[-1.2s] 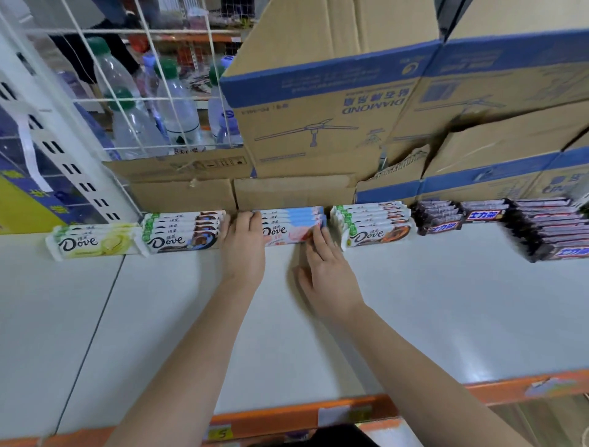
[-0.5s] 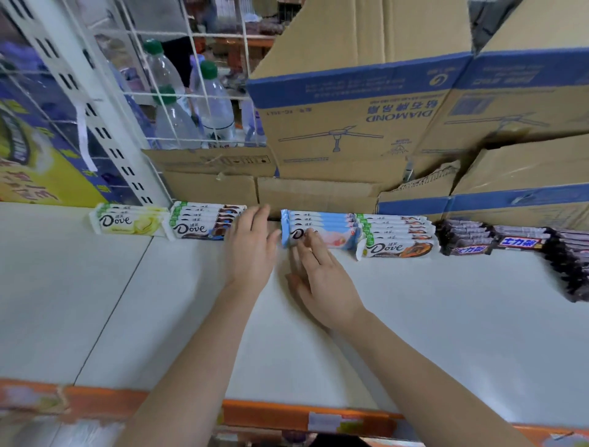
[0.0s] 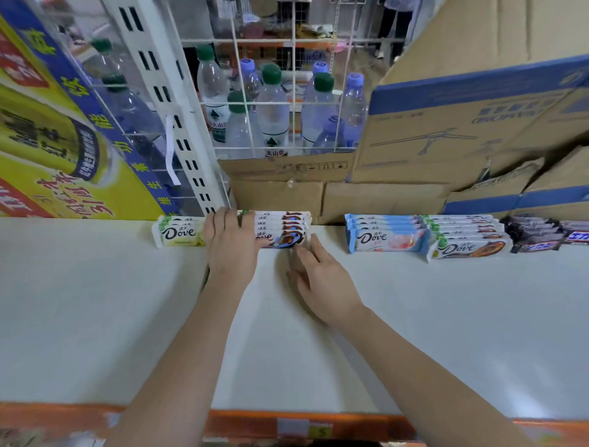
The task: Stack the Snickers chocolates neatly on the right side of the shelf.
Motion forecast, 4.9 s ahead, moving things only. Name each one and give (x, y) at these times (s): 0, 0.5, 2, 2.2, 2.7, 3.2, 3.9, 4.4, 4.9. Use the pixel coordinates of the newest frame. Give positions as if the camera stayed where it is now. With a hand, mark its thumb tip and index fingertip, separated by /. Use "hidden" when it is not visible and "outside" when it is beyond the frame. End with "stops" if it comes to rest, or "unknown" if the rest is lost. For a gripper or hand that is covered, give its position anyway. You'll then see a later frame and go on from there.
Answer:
white and dark brown Dove bar stack: (271, 229) (285, 229) (340, 231) (338, 231) stops
yellow Dove bar stack: (184, 232) (184, 232) (184, 232) (184, 232) (198, 231) (263, 231) (272, 224) (254, 224) (254, 224)
green-edged hazelnut Dove bar stack: (467, 237) (467, 237) (467, 237) (467, 237) (467, 237) (467, 237) (467, 237) (467, 237) (482, 241)
left hand: (265, 241)/(246, 218) (279, 246)/(259, 223) (328, 236)/(306, 208) (271, 228)/(255, 205) (177, 237)/(154, 213) (234, 241)/(229, 216) (250, 236)/(246, 224) (313, 231)/(312, 223) (443, 258)/(440, 245)
right hand: (296, 271)/(296, 246) (304, 273)/(308, 241) (352, 279)/(354, 249) (309, 274)/(308, 246) (215, 268)/(219, 240) (267, 271)/(271, 245) (265, 262)/(272, 247) (337, 263)/(330, 250) (516, 264)/(519, 255)

